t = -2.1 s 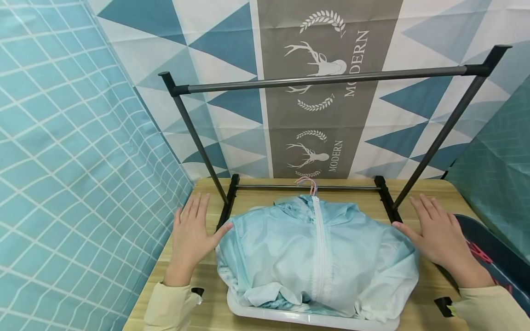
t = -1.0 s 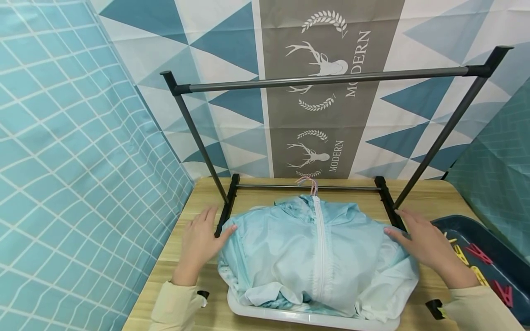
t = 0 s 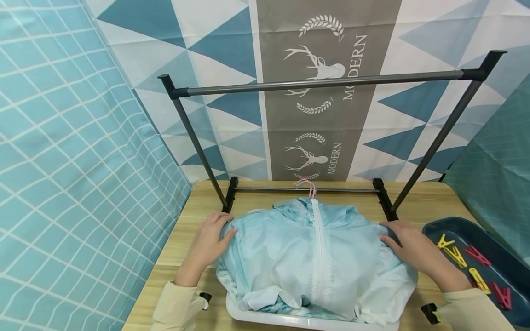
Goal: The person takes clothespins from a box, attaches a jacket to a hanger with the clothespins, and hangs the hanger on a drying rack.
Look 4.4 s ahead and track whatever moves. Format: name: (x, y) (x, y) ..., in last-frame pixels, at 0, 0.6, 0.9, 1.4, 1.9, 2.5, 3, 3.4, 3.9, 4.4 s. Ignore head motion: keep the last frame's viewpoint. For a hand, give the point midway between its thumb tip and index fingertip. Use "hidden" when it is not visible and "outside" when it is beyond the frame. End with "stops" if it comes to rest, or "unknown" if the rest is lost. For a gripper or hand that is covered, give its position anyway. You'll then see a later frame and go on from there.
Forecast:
pink hanger: (313, 194) (314, 194) (314, 192) (315, 185) (320, 180) (324, 180) (324, 177) (323, 178) (321, 180) (321, 181)
right hand: (378, 234) (378, 234) (379, 233) (381, 230) (387, 229) (391, 233) (392, 227) (392, 226) (392, 228) (387, 226)

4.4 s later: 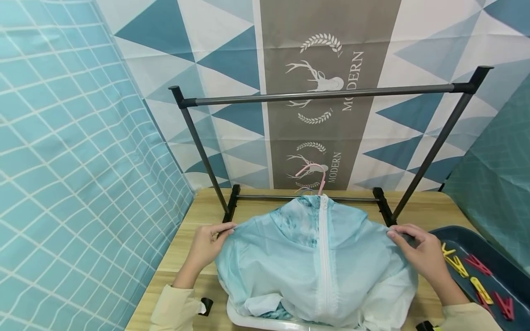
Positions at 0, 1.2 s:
right hand: (386, 232) (402, 234)

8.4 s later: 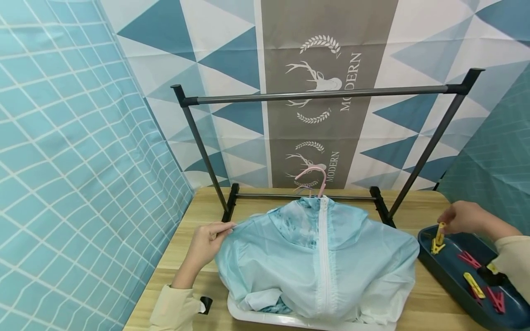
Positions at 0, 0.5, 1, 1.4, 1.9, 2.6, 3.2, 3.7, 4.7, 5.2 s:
yellow clothespin: hidden hidden (419, 214) (404, 210) (390, 203) (373, 199) (355, 206) (320, 211) (259, 204) (249, 211)

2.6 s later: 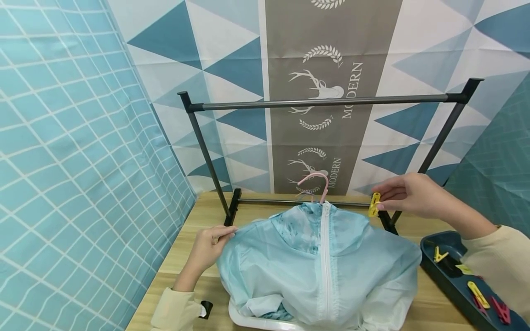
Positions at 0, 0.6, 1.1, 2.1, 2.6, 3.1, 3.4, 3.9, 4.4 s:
yellow clothespin: (374, 205) (357, 212) (322, 217) (261, 209) (251, 216) stops
right hand: (373, 201) (354, 209) (317, 216) (255, 206) (242, 210) (241, 214) (244, 213) (257, 210) (282, 215)

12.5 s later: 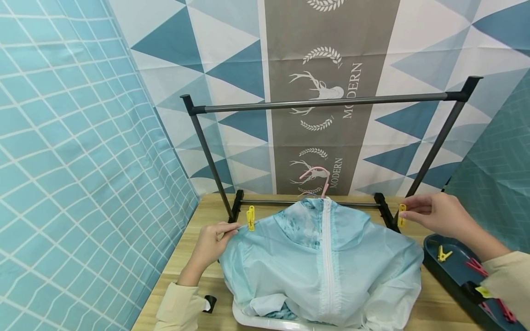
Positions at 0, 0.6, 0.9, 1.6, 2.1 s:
yellow clothespin: (402, 216) (390, 213) (385, 215) (378, 221) (376, 222)
right hand: (401, 213) (392, 207) (387, 208) (381, 215) (377, 216)

